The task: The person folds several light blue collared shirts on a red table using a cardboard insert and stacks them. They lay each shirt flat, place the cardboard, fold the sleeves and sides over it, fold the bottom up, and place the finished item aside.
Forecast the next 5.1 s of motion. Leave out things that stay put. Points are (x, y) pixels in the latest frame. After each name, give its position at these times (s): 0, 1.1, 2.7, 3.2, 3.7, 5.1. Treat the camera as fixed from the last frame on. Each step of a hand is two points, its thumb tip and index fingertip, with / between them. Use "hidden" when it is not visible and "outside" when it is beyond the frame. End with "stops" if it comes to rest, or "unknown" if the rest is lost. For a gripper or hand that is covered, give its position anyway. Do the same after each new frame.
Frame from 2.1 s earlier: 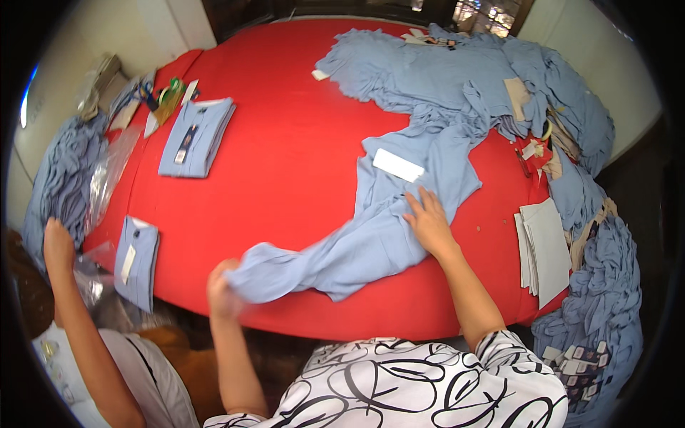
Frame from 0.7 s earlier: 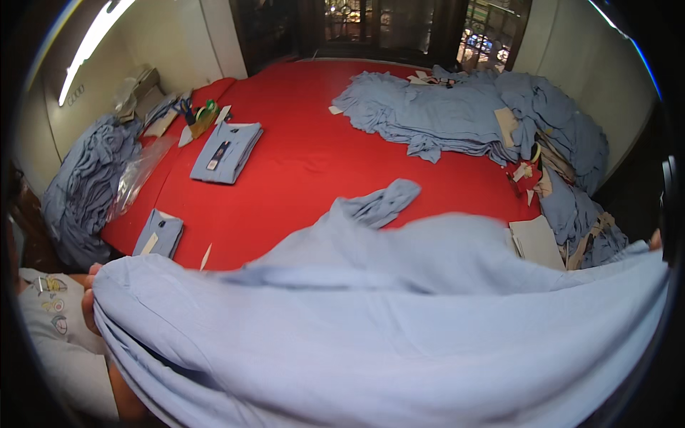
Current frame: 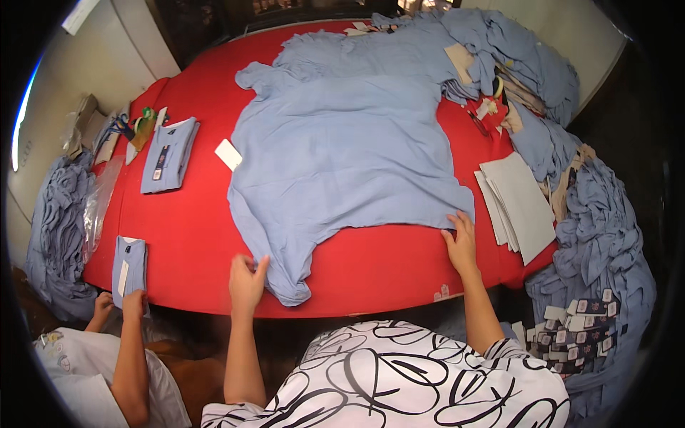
light blue shirt with hang tag: (342, 155) (347, 202) (350, 182) (350, 182) (350, 182) (327, 216)
cardboard insert sheet: (521, 203) (521, 203) (521, 203) (521, 203) (521, 203) (268, 217)
left hand: (268, 260)/(252, 264) (266, 254)/(245, 237) (195, 315)/(224, 310) unknown
right hand: (443, 232)/(449, 216) (444, 220)/(451, 201) (508, 232)/(514, 210) outside/(548, 426) (555, 352)/(549, 322) (285, 172)/(274, 167)

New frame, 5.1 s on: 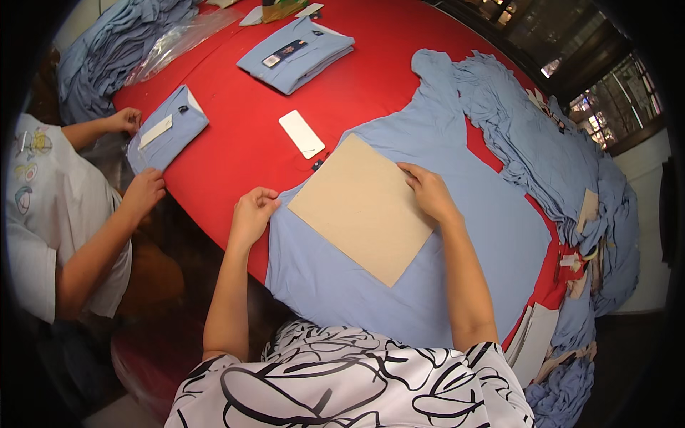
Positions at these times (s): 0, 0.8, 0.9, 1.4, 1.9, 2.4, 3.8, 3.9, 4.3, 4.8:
light blue shirt with hang tag: (423, 262) (420, 262) (420, 262) (420, 262) (435, 249) (439, 241) (431, 278) (428, 277) (416, 273) (415, 276)
cardboard insert sheet: (364, 209) (361, 208) (363, 207) (364, 206) (374, 203) (377, 203) (366, 223) stops
left hand: (279, 199)/(277, 200) (310, 205)/(307, 187) (347, 214)/(345, 189) (368, 220)/(358, 185) (367, 222)/(356, 184) (365, 224)/(357, 183) (333, 207)/(335, 206) (332, 206)/(334, 204) (338, 212)/(344, 205) (333, 225)/(346, 200)
right hand: (412, 180)/(405, 164) (411, 179)/(403, 165) (412, 179)/(404, 165) (412, 181)/(404, 166) (446, 129)/(458, 120) (441, 131)/(448, 123) (504, 340)/(516, 331) (505, 315)/(519, 307) (501, 286)/(516, 279) (441, 292)/(443, 278)

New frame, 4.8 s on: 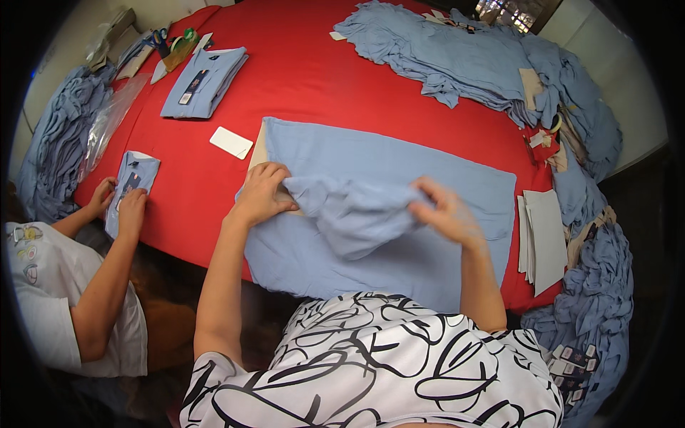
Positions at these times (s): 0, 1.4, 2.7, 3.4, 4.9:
light blue shirt with hang tag: (375, 209) (385, 187) (375, 172) (359, 166) (373, 181)
left hand: (289, 205)/(290, 178) (283, 178)/(275, 163) (278, 157)/(273, 144) (279, 169)/(275, 161) (406, 219)/(418, 197)
right hand: (406, 211)/(404, 200) (433, 253)/(443, 242) (416, 126)/(416, 113) (423, 145)/(413, 133) (473, 195)/(483, 188)

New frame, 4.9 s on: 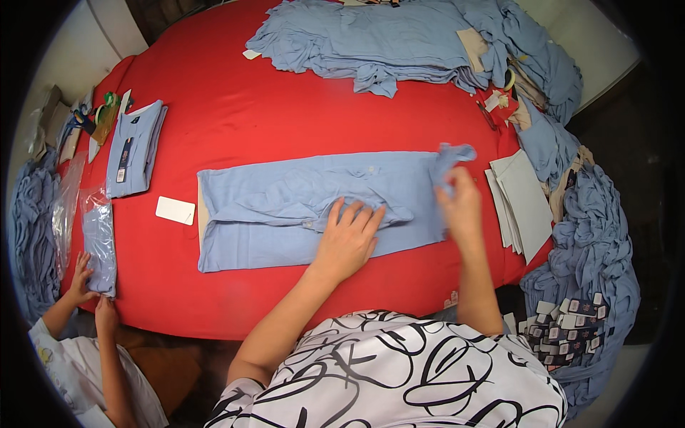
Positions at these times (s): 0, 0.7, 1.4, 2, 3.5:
light blue shirt with hang tag: (326, 207) (312, 208) (256, 216) (287, 202) (303, 190)
cardboard insert sheet: (202, 214) (202, 214) (196, 188) (234, 234) (304, 251)
left hand: (371, 239)/(376, 214) (335, 250)/(338, 231) (213, 209)/(205, 204) (264, 246)/(253, 252) (267, 194)/(254, 197)
right hand: (436, 191)/(445, 181) (418, 212)/(429, 202) (364, 219)/(353, 200) (303, 181)/(301, 146) (313, 185)/(327, 178)

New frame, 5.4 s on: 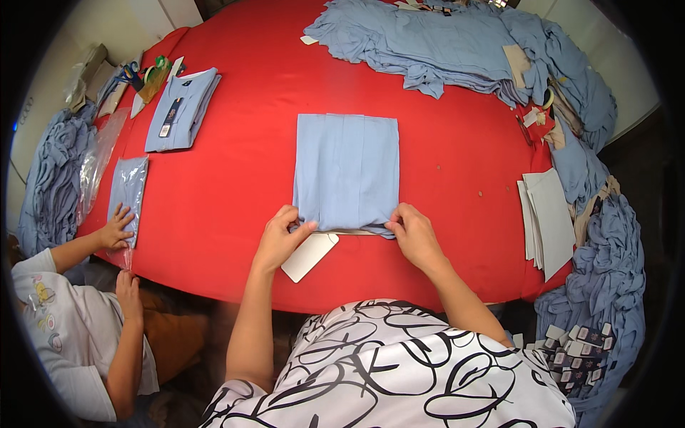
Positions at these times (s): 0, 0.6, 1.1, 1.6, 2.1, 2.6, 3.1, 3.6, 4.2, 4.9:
light blue shirt with hang tag: (347, 173) (347, 178) (347, 177) (347, 173) (350, 201) (345, 199) (345, 197) (344, 197) (290, 149) (234, 99)
cardboard insert sheet: (348, 231) hidden hidden (357, 212) (344, 136) (341, 137) (345, 138) (345, 139) (296, 91) (246, 59)
left hand: (309, 224)/(303, 215) (305, 232)/(294, 233) (302, 229)/(287, 225) (295, 181)/(285, 154) (300, 139)/(301, 131) (304, 143)/(305, 139) (310, 146)/(307, 138) (310, 144)/(305, 140) (258, 97)/(262, 91) (244, 53)/(240, 47)
right hand: (389, 226)/(396, 223) (391, 226)/(394, 221) (383, 232)/(396, 214) (420, 211)/(409, 199) (383, 133)/(381, 129) (389, 139)/(387, 137) (332, 198)/(342, 176) (363, 188)/(366, 176) (329, 100)/(334, 94) (422, 50)/(426, 52)

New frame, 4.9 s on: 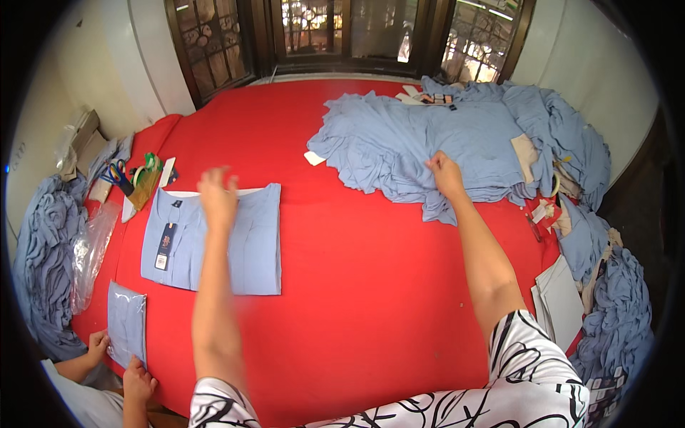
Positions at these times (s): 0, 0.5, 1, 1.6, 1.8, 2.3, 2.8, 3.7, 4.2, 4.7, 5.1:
light blue shirt with hang tag: (423, 150) (414, 349) (411, 383) outside outside (390, 283) (404, 306) (394, 321) (394, 321) (413, 297) (403, 292)
cardboard insert sheet: (561, 300) (561, 300) (561, 300) (561, 300) (561, 300) (561, 300) (561, 300) (558, 303) (563, 295) (329, 366) (320, 361)
left hand: (237, 182)/(231, 173) (350, 333)/(347, 322) outside/(263, 418) unknown
right hand: (428, 166)/(432, 166) (428, 317)/(431, 298) (438, 347)/(431, 337) unknown

